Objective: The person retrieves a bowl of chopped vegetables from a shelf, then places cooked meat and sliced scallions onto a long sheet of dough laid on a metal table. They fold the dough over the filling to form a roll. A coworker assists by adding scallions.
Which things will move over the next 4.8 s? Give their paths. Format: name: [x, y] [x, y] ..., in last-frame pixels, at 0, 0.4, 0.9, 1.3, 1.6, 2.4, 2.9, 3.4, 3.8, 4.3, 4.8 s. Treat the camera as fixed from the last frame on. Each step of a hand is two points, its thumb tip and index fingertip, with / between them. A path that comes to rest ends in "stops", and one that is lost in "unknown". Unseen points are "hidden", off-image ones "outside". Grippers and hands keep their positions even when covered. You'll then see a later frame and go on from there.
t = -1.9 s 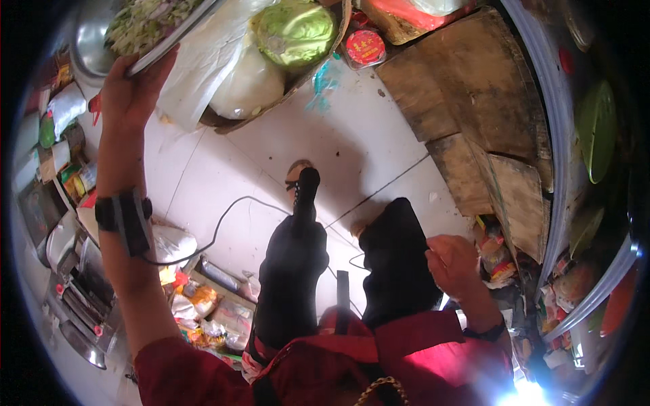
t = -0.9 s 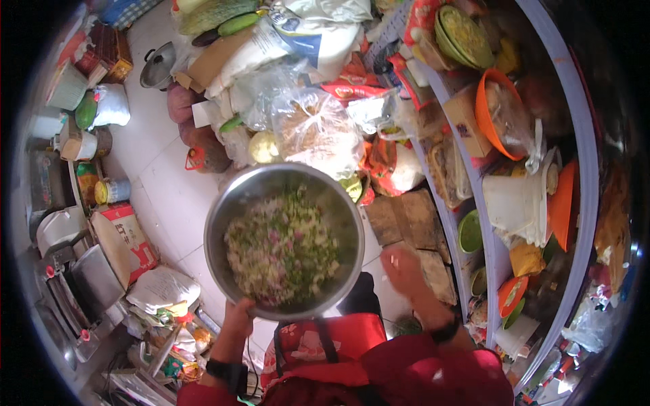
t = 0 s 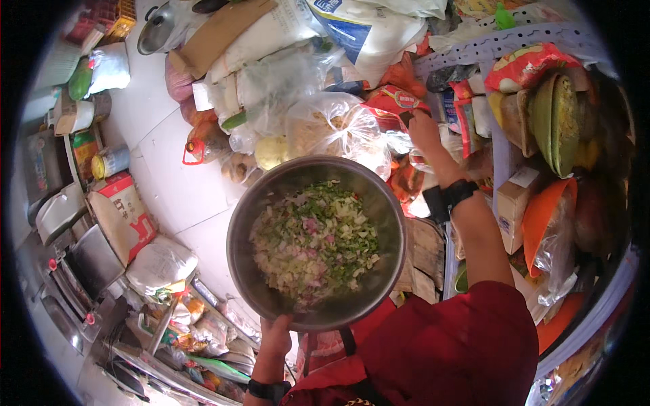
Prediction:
steel bowl of chopped vegetables: [316, 244] [322, 258] [331, 247] [337, 223] [340, 239] outside outside outside outside outside outside
red seasoning bag: [394, 107] [394, 111] [396, 111] [409, 122] [409, 122] [409, 122] [409, 122] hidden hidden hidden hidden
left hand: [288, 317]/[281, 298] [298, 327]/[291, 311] [306, 316]/[304, 301] [305, 295]/[302, 280] [308, 311]/[308, 292] outside/[280, 394] outside outside outside outside outside
right hand: [406, 121]/[410, 120] [402, 129]/[403, 124] [407, 125]/[405, 123] [417, 118]/[417, 119] [375, 207]/[370, 201] [312, 405]/[312, 396] outside outside outside outside outside

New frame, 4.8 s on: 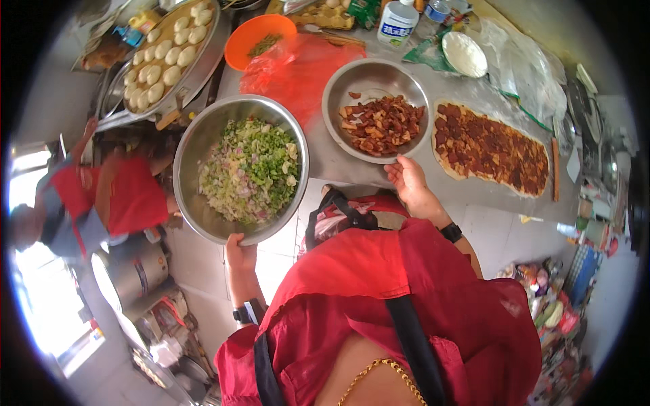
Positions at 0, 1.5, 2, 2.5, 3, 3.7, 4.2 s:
steel bowl of chopped vegetables: [241, 170] [242, 142] stops
small meat piece: hidden hidden hidden hidden hidden [433, 129] [436, 145]
left hand: [241, 235]/[242, 221] [275, 150]/[260, 132] [301, 139]/[297, 126] [354, 121]/[353, 114] [351, 121]/[353, 116] [343, 118]/[343, 118] [345, 123]/[345, 121]
right hand: [400, 154]/[396, 158] [287, 121]/[268, 130] [354, 166]/[348, 161] [426, 180]/[422, 174] [431, 130]/[435, 123] [430, 133]/[435, 131] [438, 146]/[440, 147]

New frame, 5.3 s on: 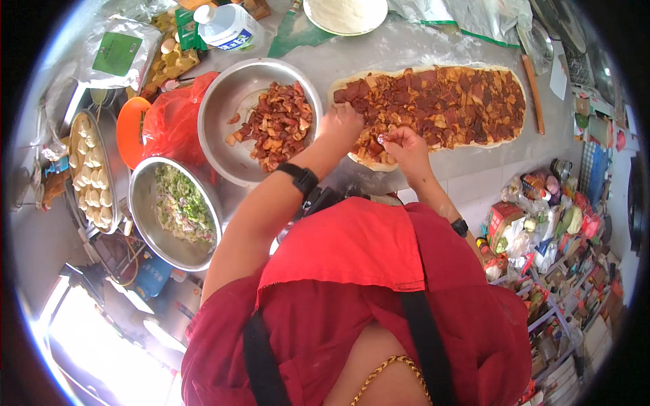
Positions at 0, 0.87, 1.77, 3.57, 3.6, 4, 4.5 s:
small meat piece: [383, 139] [367, 108] hidden hidden hidden hidden hidden
dark meat slice: hidden hidden hidden [440, 134] [441, 134] [447, 130] [452, 115]
left hand: [348, 127]/[349, 123] [269, 141]/[269, 131] [266, 134]/[265, 122] [407, 108]/[406, 102] [404, 107]/[405, 101] [416, 125]/[427, 113] [244, 136]/[235, 126]
right hand: [386, 141]/[387, 138] [367, 109]/[368, 104] [424, 108]/[431, 106] [450, 130]/[450, 125] [450, 131]/[449, 126] [453, 131]/[453, 126] [460, 118]/[460, 112]

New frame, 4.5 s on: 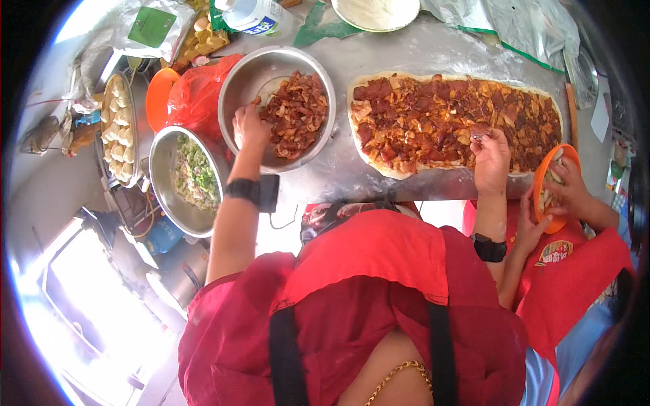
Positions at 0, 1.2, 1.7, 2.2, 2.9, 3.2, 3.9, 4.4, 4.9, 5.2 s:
dark meat slice: [477, 132] [483, 168] [455, 149] [328, 115] hidden hidden hidden hidden hidden hidden
dark meat slice: hidden hidden hidden hidden hidden hidden hidden hidden [370, 90] [378, 103]
left hand: [264, 119]/[257, 107] [432, 110]/[436, 101] [391, 154]/[400, 141] [276, 132]/[275, 119] [262, 114]/[265, 105] [270, 122]/[272, 115] [273, 115]/[284, 104] [357, 84]/[364, 84] [348, 83]/[353, 73] [363, 88]/[369, 77]
right hand: [485, 137]/[486, 131] [487, 174]/[489, 167] [453, 152]/[456, 149] [328, 116]/[329, 112] [309, 152]/[307, 139] [334, 157]/[332, 145] [401, 172]/[403, 162] [381, 88]/[384, 80] [377, 90]/[383, 87] [383, 117]/[389, 116]

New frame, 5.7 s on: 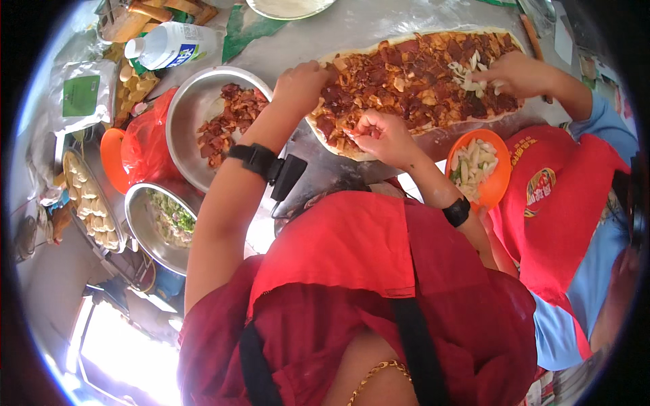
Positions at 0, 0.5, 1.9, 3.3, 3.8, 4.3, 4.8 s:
dark meat slice: [354, 131] [261, 151] hidden hidden hidden hidden hidden
left hand: [319, 82]/[322, 77] [185, 153]/[183, 148] [240, 150]/[242, 144] [393, 148]/[401, 134] [392, 157]/[406, 137] [223, 146]/[219, 141] [231, 140]/[223, 139]
right hand: [358, 139]/[364, 135] [270, 150]/[270, 138] [403, 126]/[409, 120] [429, 132]/[435, 129] [438, 132]/[442, 129] stops

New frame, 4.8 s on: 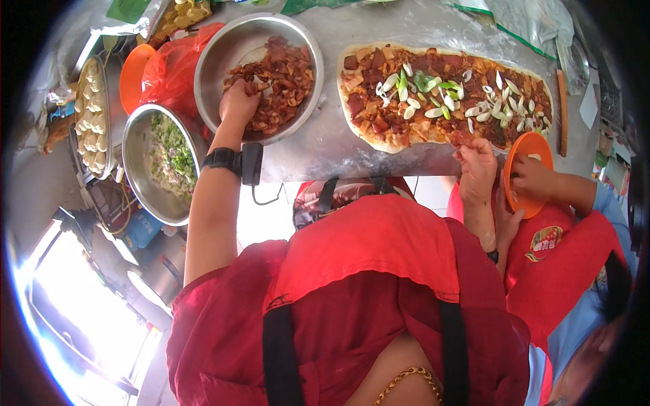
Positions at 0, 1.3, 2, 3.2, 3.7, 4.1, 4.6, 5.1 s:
pale fatty meat slice: hidden hidden hidden hidden [294, 109] [328, 118] [415, 133] [424, 131]
left hand: [255, 95]/[248, 92] [273, 107]/[276, 97] [258, 94]/[261, 84] [276, 121]/[281, 109] [285, 109]/[285, 105] [316, 118]/[323, 114] [400, 143]/[402, 135] [405, 154]/[416, 141]
right hand: [464, 146]/[469, 144] [468, 156]/[472, 148] [355, 91]/[350, 74] [395, 148]/[393, 135] [393, 155]/[392, 141] [365, 146]/[363, 126] [418, 141]/[419, 137] [431, 138]/[434, 134]

